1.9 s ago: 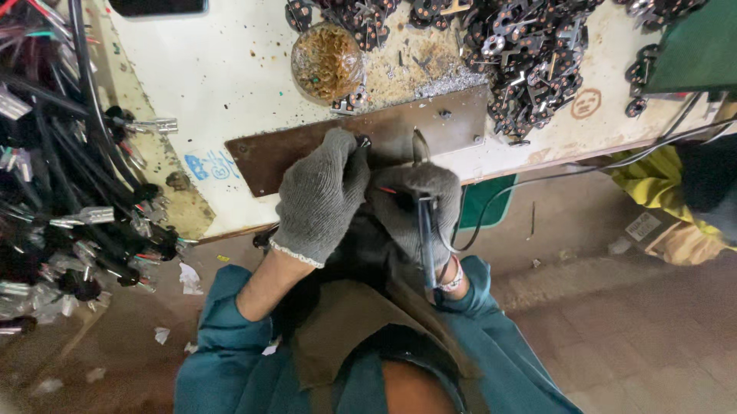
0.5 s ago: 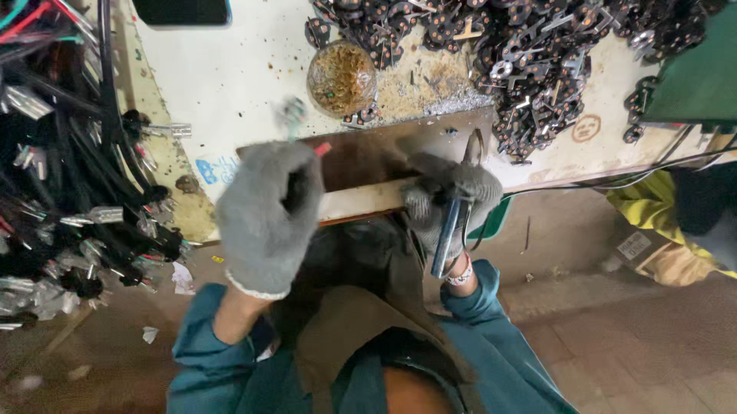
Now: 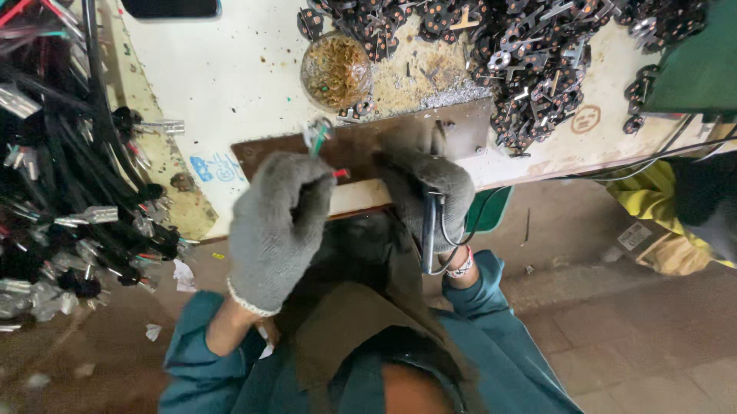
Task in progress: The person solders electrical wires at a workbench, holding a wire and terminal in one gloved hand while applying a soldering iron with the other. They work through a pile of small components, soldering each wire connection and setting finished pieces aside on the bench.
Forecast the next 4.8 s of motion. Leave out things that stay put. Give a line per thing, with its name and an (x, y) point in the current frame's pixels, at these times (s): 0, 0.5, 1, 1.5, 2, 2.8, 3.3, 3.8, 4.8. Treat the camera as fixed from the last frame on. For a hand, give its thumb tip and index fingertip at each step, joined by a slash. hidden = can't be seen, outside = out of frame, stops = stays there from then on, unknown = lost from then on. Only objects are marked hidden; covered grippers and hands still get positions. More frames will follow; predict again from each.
soldering iron with blue handle: (433, 201) (415, 201) (415, 199) (434, 232) (416, 235) (416, 233) (415, 234) (452, 196) (427, 177)
black cable with red and green wires: (325, 169) (359, 171) (364, 170) (366, 167) hidden hidden hidden (338, 161) (345, 156)
round black terminal disc: (318, 130) (366, 161) (370, 163) (374, 166) (370, 166) (373, 165) (372, 166) (344, 160) (349, 154)
left hand: (334, 176)/(327, 167) (352, 176)/(350, 167) (362, 174)/(360, 163) (361, 174)/(358, 161) (363, 186)/(363, 173) (363, 189)/(365, 171) (363, 194)/(364, 172) (339, 176)/(335, 166) (341, 170)/(335, 163)
right hand: (385, 174)/(400, 164) (381, 177)/(404, 171) (374, 186)/(389, 167) (391, 207)/(413, 185) (392, 226)/(393, 206) (398, 219)/(395, 202) (388, 221)/(393, 210) (423, 176)/(436, 166) (404, 159)/(419, 143)

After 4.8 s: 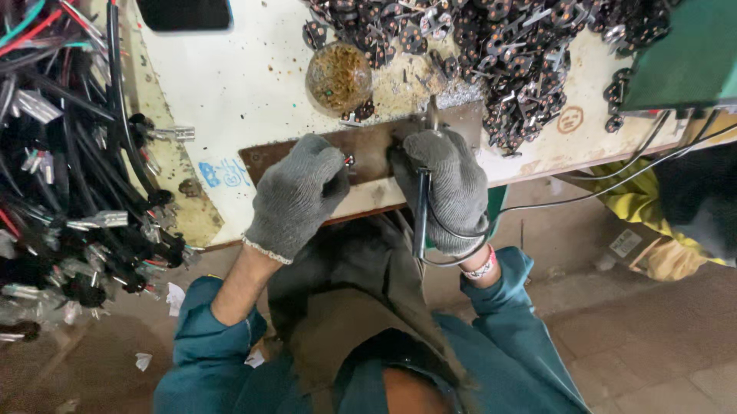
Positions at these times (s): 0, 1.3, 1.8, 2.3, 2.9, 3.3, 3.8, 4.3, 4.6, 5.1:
soldering iron with blue handle: (424, 179) (460, 187) (445, 185) (406, 225) (432, 205) (434, 234) (436, 215) (450, 208) (425, 191) (410, 199)
black cable with red and green wires: (344, 163) (371, 158) hidden hidden hidden hidden hidden hidden hidden hidden
black cable with red and green wires: (117, 92) (117, 92) (117, 77) (239, 140) (362, 204) (366, 210) (373, 214) (383, 194) (325, 120) (358, 166)
round black terminal disc: hidden hidden (388, 139) (395, 138) (395, 138) (395, 138) (395, 138) (395, 138) (393, 138) (370, 154)
left hand: (341, 177)/(336, 169) (341, 190)/(337, 151) (149, 160)/(109, 134) (348, 230)/(344, 216) (352, 211)/(351, 202) (354, 218)/(354, 206) (363, 228)/(362, 215) (379, 198)/(374, 193) (347, 114)/(331, 101) (355, 172)/(346, 169)
right hand: (401, 164)/(415, 146) (428, 164)/(457, 156) (416, 163)/(439, 158) (385, 216)/(391, 202) (376, 204)/(382, 197) (375, 219)/(383, 213) (378, 221)/(388, 206) (396, 199)/(407, 196) (385, 169)/(417, 163) (374, 179)/(397, 169)

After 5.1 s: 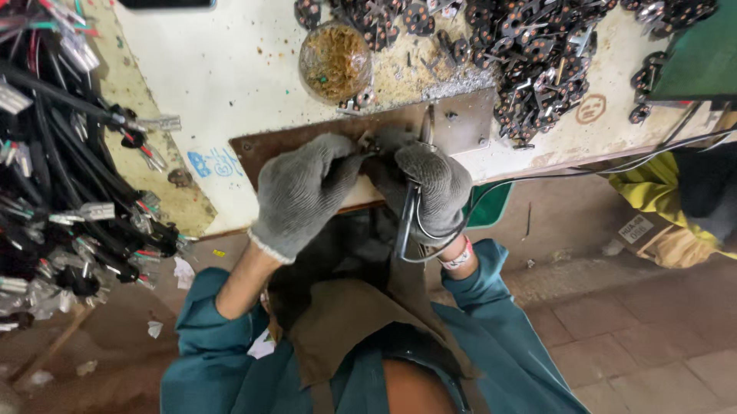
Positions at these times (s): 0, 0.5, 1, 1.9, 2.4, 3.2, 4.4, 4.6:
soldering iron with blue handle: (413, 190) (430, 219) (424, 221) (422, 223) (414, 224) (383, 215) (438, 194) (443, 192)
black cable with red and green wires: (358, 154) (362, 155) hidden hidden hidden hidden (372, 164) (371, 172)
left hand: (356, 160)/(346, 157) (360, 164)/(355, 153) (369, 166)/(360, 151) (367, 168)/(364, 154) (366, 175)/(364, 150) (368, 159)/(361, 146) (368, 182)/(361, 178) (366, 182)/(362, 172)
right hand: (375, 167)/(400, 158) (409, 199)/(410, 187) (396, 208)/(393, 186) (396, 215)/(392, 199) (390, 216)/(389, 200) (375, 194)/(373, 194) (391, 180)/(432, 157) (386, 187)/(406, 168)

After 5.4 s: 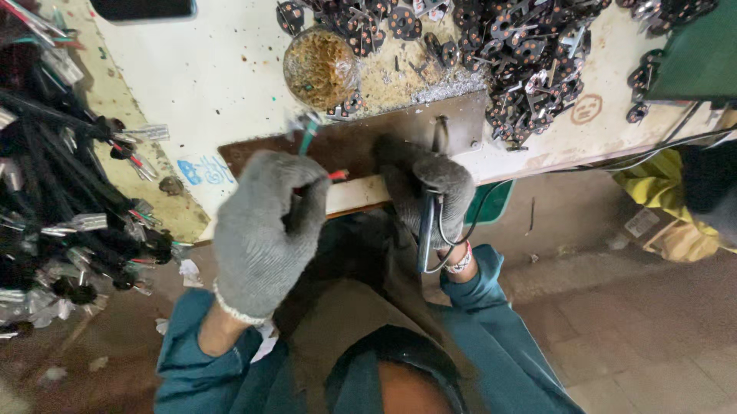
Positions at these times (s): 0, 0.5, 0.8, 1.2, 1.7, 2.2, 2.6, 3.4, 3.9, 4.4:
soldering iron with blue handle: (430, 200) (418, 194) (413, 196) (416, 190) (427, 218) (411, 231) (417, 224) (412, 227) (409, 228) (464, 198)
black cable with red and green wires: (320, 175) (362, 171) (372, 181) (363, 158) (362, 153) (260, 235) hidden hidden hidden hidden
round black terminal disc: (307, 122) (367, 153) (363, 155) (365, 154) (369, 152) (367, 155) (368, 150) hidden hidden (365, 154)
left hand: (325, 173)/(314, 164) (353, 174)/(351, 161) (365, 187)/(359, 176) (359, 165)/(352, 155) (359, 163)/(353, 156) (366, 179)/(357, 163) (362, 166)/(358, 157) stops
right hand: (389, 174)/(400, 165) (382, 169)/(402, 162) (372, 195)/(396, 170) (372, 175)/(398, 159) (401, 193)/(402, 189) (394, 222)/(392, 202) (389, 211)/(391, 196) (392, 213)/(389, 201) (388, 219)/(389, 204) (419, 160)/(436, 154)

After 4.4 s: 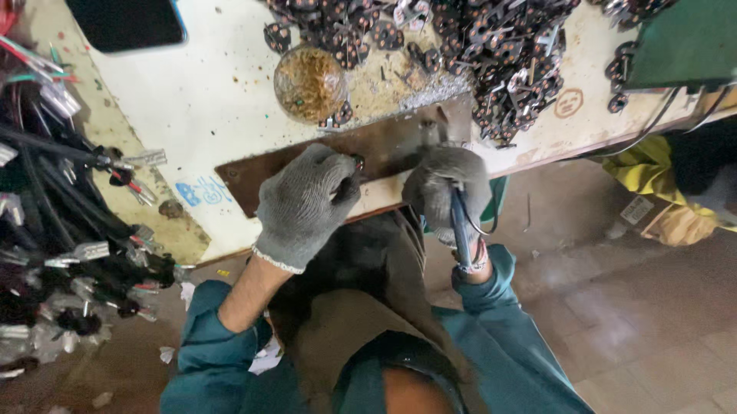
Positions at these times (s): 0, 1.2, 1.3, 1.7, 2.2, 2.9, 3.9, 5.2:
soldering iron with blue handle: (456, 198) (397, 216) (431, 201) (452, 186) (372, 241) (428, 180) (464, 223) (512, 174)
round black terminal disc: (357, 163) (332, 166) (331, 164) (331, 165) (330, 165) (330, 165) (330, 165) hidden
round black terminal disc: hidden (385, 152) (416, 136) (405, 143) (400, 148) (393, 154) (380, 144) hidden
left hand: (353, 178)/(352, 171) (327, 174)/(319, 174) (326, 176)/(320, 172) (326, 177)/(320, 172) (332, 180)/(326, 176) (323, 177)/(320, 173) (323, 175)/(321, 175) (374, 186)/(388, 156)
right hand: (410, 165)/(425, 158) (385, 198)/(385, 182) (416, 173)/(426, 159) (420, 161)/(444, 155) (365, 243)/(371, 217) (404, 157)/(424, 141) (424, 195)/(440, 176) (484, 112)/(518, 120)

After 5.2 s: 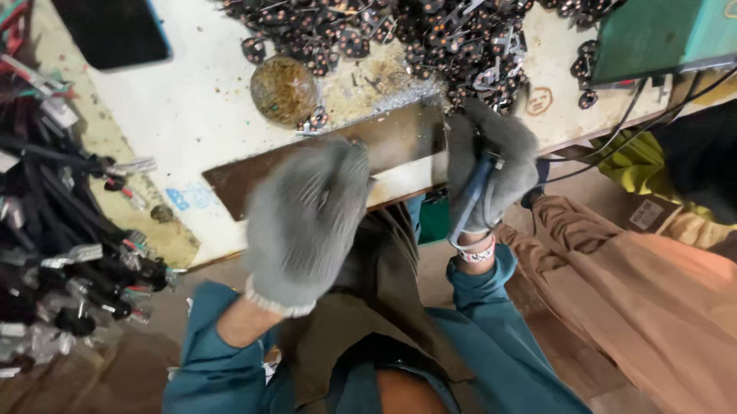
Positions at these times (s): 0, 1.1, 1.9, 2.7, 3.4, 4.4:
soldering iron with blue handle: (485, 170) (397, 196) (404, 230) (398, 209) (407, 222) (428, 185)
black cable with red and green wires: (48, 155) (48, 155) (333, 227) (335, 212) (331, 210) (285, 148)
left hand: (348, 184)/(358, 155) (116, 228)/(100, 219) (319, 258)/(316, 233) (332, 228)/(326, 212) (322, 216)/(326, 205) (281, 162)/(273, 159)
right hand: (455, 113)/(485, 118) (376, 180)/(384, 161) (369, 202)/(381, 190) (350, 219)/(365, 189) (349, 222)/(364, 189) (378, 159)/(400, 155)

